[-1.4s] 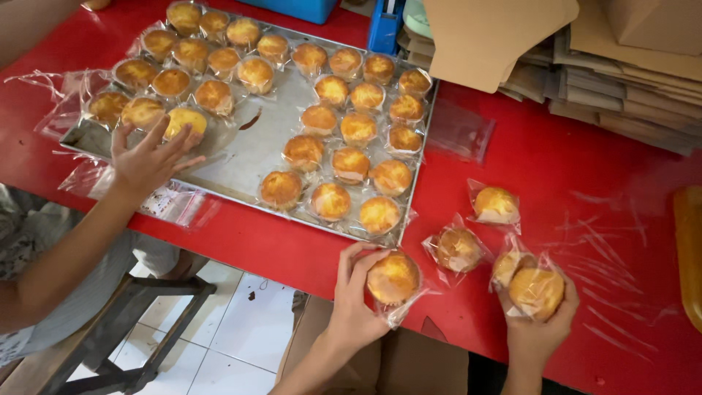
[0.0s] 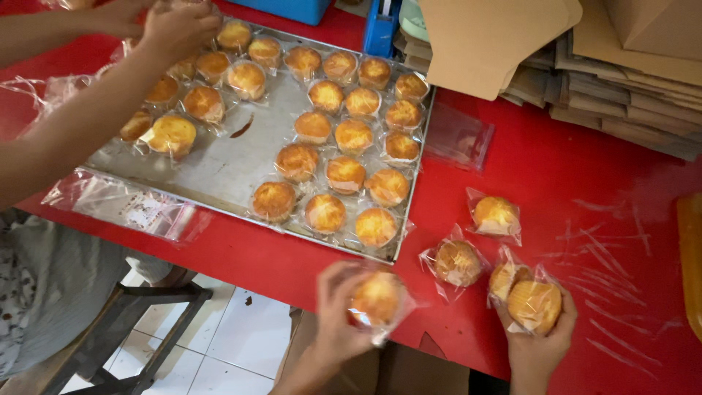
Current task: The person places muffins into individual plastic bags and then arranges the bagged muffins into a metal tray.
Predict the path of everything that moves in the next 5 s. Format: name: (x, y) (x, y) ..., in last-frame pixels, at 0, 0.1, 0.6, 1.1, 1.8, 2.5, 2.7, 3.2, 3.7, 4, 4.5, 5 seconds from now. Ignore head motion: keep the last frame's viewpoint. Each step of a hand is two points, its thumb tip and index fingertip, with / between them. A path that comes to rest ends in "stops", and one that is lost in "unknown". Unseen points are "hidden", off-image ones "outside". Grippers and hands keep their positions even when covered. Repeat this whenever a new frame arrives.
bagged golden muffin: (375, 300) (315, 269) (237, 189) (229, 182) stops
bagged yellow muffin: (534, 305) (536, 303) (533, 304) (504, 284) (248, 136) (267, 112) stops
bagged golden muffin: (508, 281) (509, 281) (507, 281) (465, 257) (349, 197) (250, 147) stops
bagged yellow-orange muffin: (495, 215) (495, 215) (495, 215) (495, 215) (495, 215) (495, 215) (495, 215) (495, 215) (484, 204) (332, 89) (281, 83) (281, 83)
bagged brown muffin: (456, 262) (456, 262) (456, 262) (456, 262) (456, 262) (456, 262) (456, 262) (456, 262) (459, 272) (403, 324) (351, 312) (317, 294)
left hand: (395, 313)/(365, 278) (347, 276)/(299, 257) (260, 202)/(216, 178) (228, 210)/(226, 184) (241, 214)/(236, 189) (275, 184)/(255, 156) (282, 180)/(263, 158) (444, 297)/(449, 261) (448, 299)/(469, 265) (398, 343)/(410, 309) (358, 310)/(364, 296) (335, 315)/(303, 289)
right hand: (499, 307)/(560, 292) (499, 305)/(562, 292) (499, 304)/(558, 291) (468, 298)/(526, 259) (234, 170)/(259, 123) (244, 133)/(282, 102) (260, 126)/(258, 106) (483, 221)/(488, 183) (487, 235)/(489, 191) (332, 122)/(336, 71) (283, 106)/(282, 85) (328, 289)/(301, 239)

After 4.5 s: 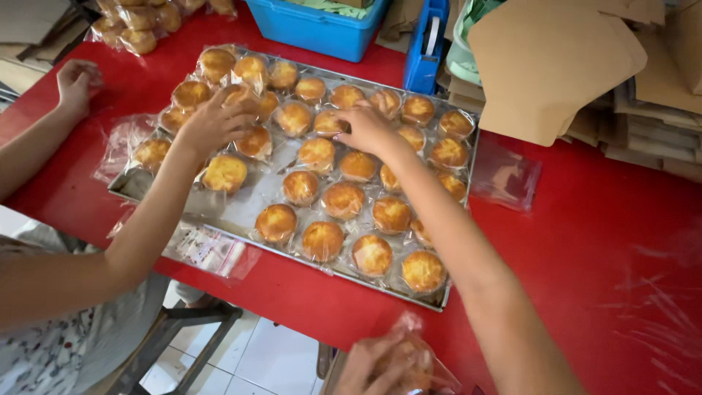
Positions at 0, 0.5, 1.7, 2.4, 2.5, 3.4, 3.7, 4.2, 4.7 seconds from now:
bagged brown muffin: (406, 364) (375, 347) (403, 241) (409, 241) stops
left hand: (414, 363)/(417, 346) (387, 364)/(359, 339) (392, 307)/(360, 269) (285, 258)/(241, 240) (288, 253)/(242, 234) (424, 362)/(420, 333) (432, 353)/(430, 340) (435, 360)/(407, 374) (436, 357)/(412, 373)
right hand: (332, 145)/(330, 124) (391, 347)/(359, 290) (417, 236)/(408, 214) (429, 279)/(435, 230) (419, 295)/(421, 247) (456, 324)/(490, 286) (504, 324)/(486, 323) (504, 331)/(488, 345) (493, 358)/(509, 338)

